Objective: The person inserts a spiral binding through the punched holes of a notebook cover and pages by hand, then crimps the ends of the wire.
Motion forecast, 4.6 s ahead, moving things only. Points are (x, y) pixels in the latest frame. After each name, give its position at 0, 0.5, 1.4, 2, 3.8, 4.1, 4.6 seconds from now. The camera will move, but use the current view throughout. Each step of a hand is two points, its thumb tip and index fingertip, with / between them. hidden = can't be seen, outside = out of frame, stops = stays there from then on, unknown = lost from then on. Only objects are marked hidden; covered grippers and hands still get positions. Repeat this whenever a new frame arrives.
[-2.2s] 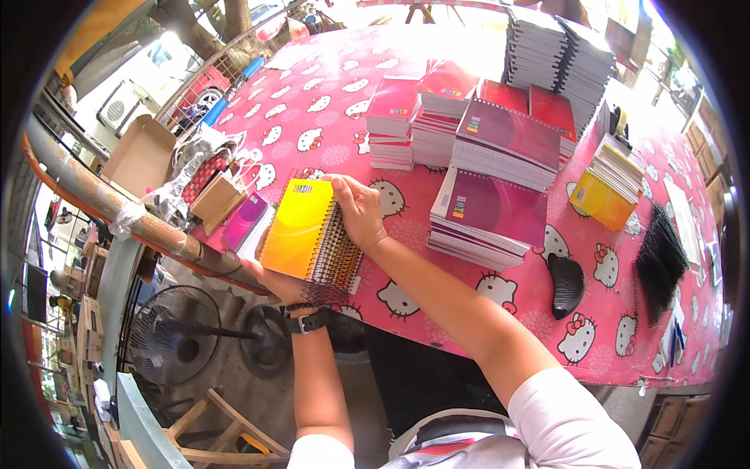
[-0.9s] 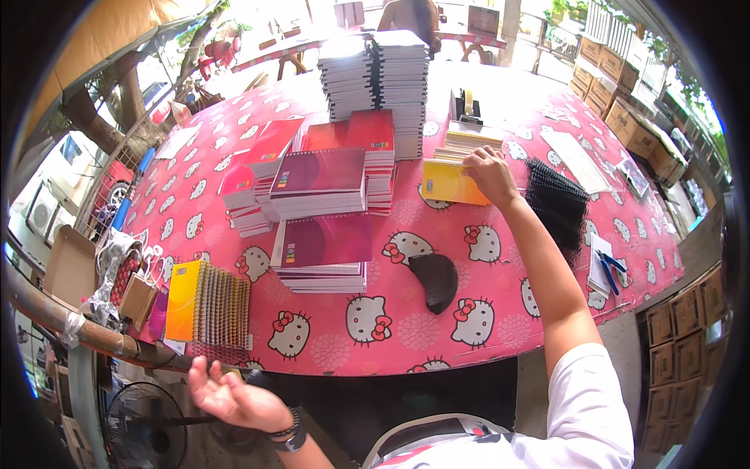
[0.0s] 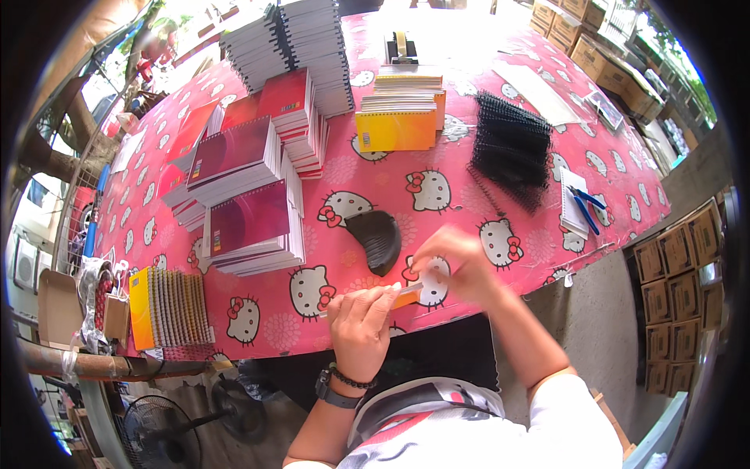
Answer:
yellow notebook: (381, 300) (374, 290) (375, 297) (361, 305) (369, 305) (371, 299) (371, 292)
black curved rubber tool: (376, 239) (376, 239) (376, 239) (368, 227) (432, 260) (431, 234) (432, 234)
black spiral coil: hidden (472, 239) (453, 290) (452, 304) (444, 304) (444, 293) (429, 282)
left hand: (388, 306)/(397, 283) (390, 300)/(388, 287) (418, 311)/(411, 291) (423, 308)/(417, 293) (406, 312)/(399, 297) (399, 304)/(394, 290) (403, 296)/(392, 281)
right hand: (428, 257)/(427, 252) (451, 235)/(441, 224) (444, 298)/(413, 272) (398, 269)/(362, 224) (450, 282)/(429, 255) (442, 254)/(436, 226) (441, 288)/(442, 276)

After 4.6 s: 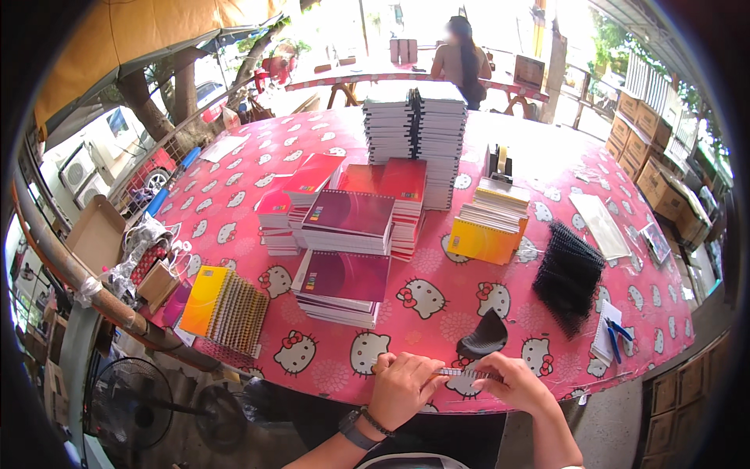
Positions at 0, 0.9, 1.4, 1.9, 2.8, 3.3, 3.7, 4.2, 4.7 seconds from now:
black curved rubber tool: (484, 337) (484, 337) (484, 337) (477, 340) (473, 364) (466, 362) (456, 365) (442, 365) (441, 347)
black spiral coil: (469, 374) (466, 375) (467, 379) (466, 394) (473, 395) (467, 394) (454, 389) (441, 383) (429, 370)
left hand: (445, 380)/(440, 365) (444, 378)/(440, 371) (451, 383)/(448, 373) (448, 394)/(448, 381) (436, 385)/(439, 376) (435, 387)/(436, 348) (434, 383)/(431, 341) (398, 364)/(396, 348) (393, 361)/(397, 348)
right hand: (477, 381)/(480, 372) (467, 395)/(474, 379) (473, 384)/(470, 371) (467, 359)/(474, 316) (494, 371)/(462, 365) (463, 373)/(454, 358) (458, 377)/(447, 363) (454, 370)/(438, 358) (441, 360)/(434, 346)

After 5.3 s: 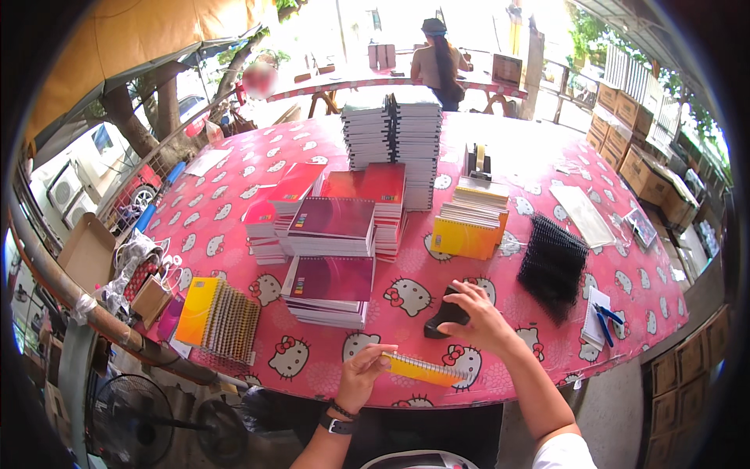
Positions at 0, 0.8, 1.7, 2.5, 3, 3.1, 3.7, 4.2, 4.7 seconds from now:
yellow notebook: (422, 371) (418, 365) (416, 371) (318, 356) (194, 316) (198, 309) stops
yellow notebook: (464, 239) (464, 239) (464, 239) (464, 239) (464, 239) (464, 239) (462, 233) (410, 363) (410, 373)
black spiral coil: (425, 363) (426, 352) (425, 353) (322, 338) (210, 317) (214, 310) stops
left hand: (389, 361)/(395, 348) (405, 356)/(405, 345) (406, 359)/(405, 348) (263, 330)/(268, 315) (178, 332)/(161, 327) (215, 329)/(198, 312) (231, 334)/(210, 312) (402, 369)/(393, 351) (412, 381)/(425, 368)
right hand: (441, 328)/(448, 300) (418, 358)/(418, 339) (414, 358)/(415, 342) (424, 365)/(431, 306) (444, 347)/(443, 320) (451, 343)/(448, 316) (479, 223)/(479, 216) (441, 359)/(442, 349) (469, 328)/(470, 323)

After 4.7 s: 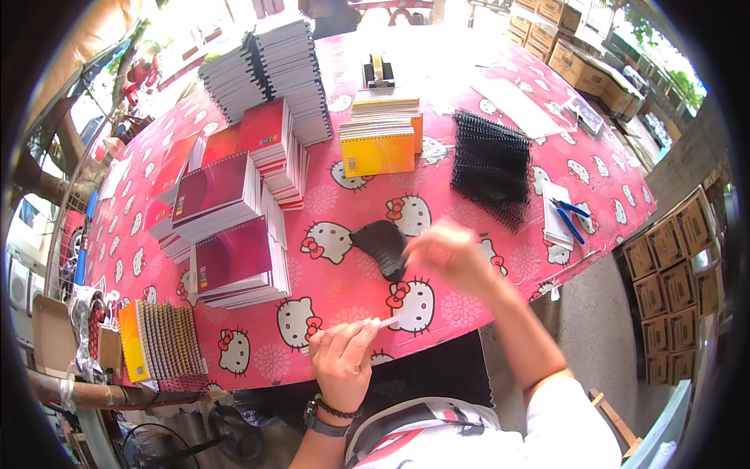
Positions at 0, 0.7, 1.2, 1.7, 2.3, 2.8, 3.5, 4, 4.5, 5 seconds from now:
black curved rubber tool: (383, 246) (383, 246) (383, 246) (383, 246) (383, 246) (383, 250) (363, 253) (427, 324) (403, 336) (392, 324)
black spiral coil: hidden (498, 204) (425, 299) (420, 311) (422, 320) (434, 326) (442, 327) (418, 336) (393, 338) (367, 324)
left hand: (367, 338)/(375, 321) (373, 328)/(378, 318) (377, 329)/(379, 319) (375, 330)/(378, 322) (398, 335)/(396, 319) (417, 336)/(404, 321) (412, 336)/(397, 326) (389, 341)/(370, 330) (392, 340)/(358, 303) (331, 336)/(315, 319)
right hand: (415, 259)/(414, 253) (489, 193)/(474, 187) (420, 310)/(410, 297) (422, 323)/(413, 314) (423, 327)/(397, 306) (398, 286)/(372, 249) (361, 283)/(365, 241) (470, 317)/(422, 325) (438, 342)/(403, 338) (415, 328)/(385, 318)

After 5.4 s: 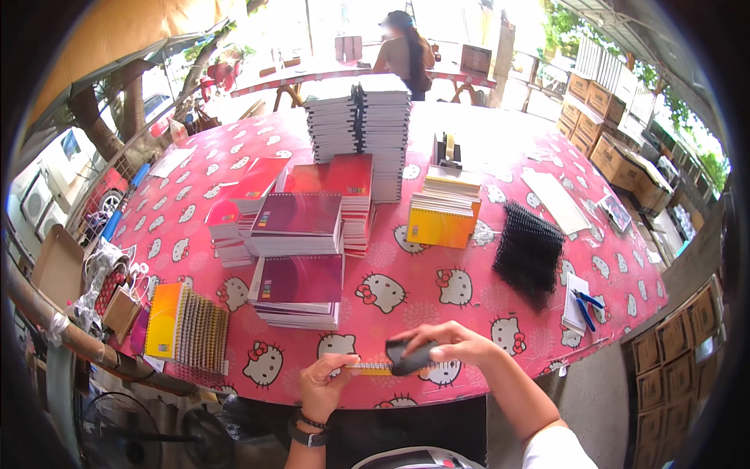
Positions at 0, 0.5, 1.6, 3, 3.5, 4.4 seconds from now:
yellow notebook: (387, 368) (396, 367) (377, 379) (311, 381) (155, 324) (175, 320)
black curved rubber tool: (411, 355) (429, 301) (437, 303) stops
black spiral coil: (393, 365) (399, 359) (391, 366) (345, 378) (168, 327) (192, 321)
left hand: (357, 370)/(354, 356) (359, 365)/(357, 350) (373, 370)/(370, 361) (315, 378)/(315, 360) (150, 320)/(148, 320) (165, 351)/(178, 327)
right hand: (423, 359)/(403, 350) (434, 326)/(433, 291) (375, 377)/(380, 355) (350, 342)/(342, 330) (172, 276)/(176, 264) (225, 276)/(216, 297)

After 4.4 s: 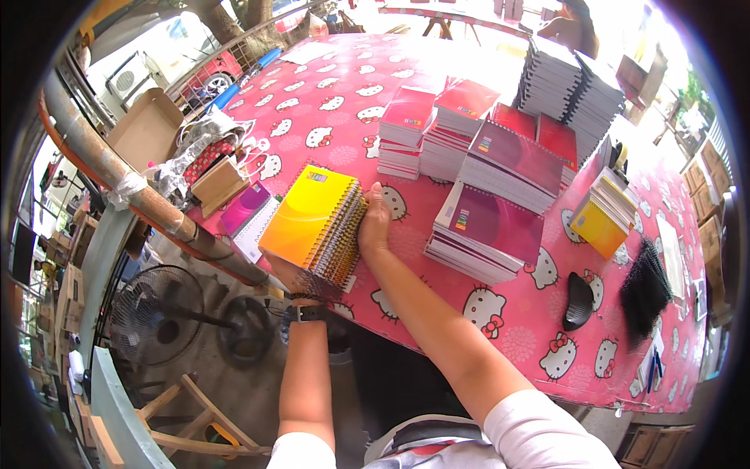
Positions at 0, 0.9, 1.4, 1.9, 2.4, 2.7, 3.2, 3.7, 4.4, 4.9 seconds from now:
yellow notebook: (599, 229) (599, 229) (599, 229) (599, 229) (588, 224) (602, 225) (518, 336) (532, 339) stops
black spiral coil: hidden hidden hidden hidden hidden hidden hidden hidden (627, 311) (609, 327)
left hand: (263, 242)/(289, 220) (237, 242)/(275, 238) (248, 246)/(286, 231) (243, 252)/(261, 233) (252, 332)/(244, 307) (436, 327)/(418, 297) (513, 339)/(514, 314) (538, 342)/(552, 334) stops
right hand: (378, 184)/(354, 202) (353, 162)/(338, 175) (362, 208)/(371, 198) (353, 245)/(357, 225) (604, 224)/(608, 216) (615, 244)/(621, 238) (546, 338)/(546, 336) (620, 302)/(625, 298) (618, 307)/(624, 300) (603, 330)/(604, 307)

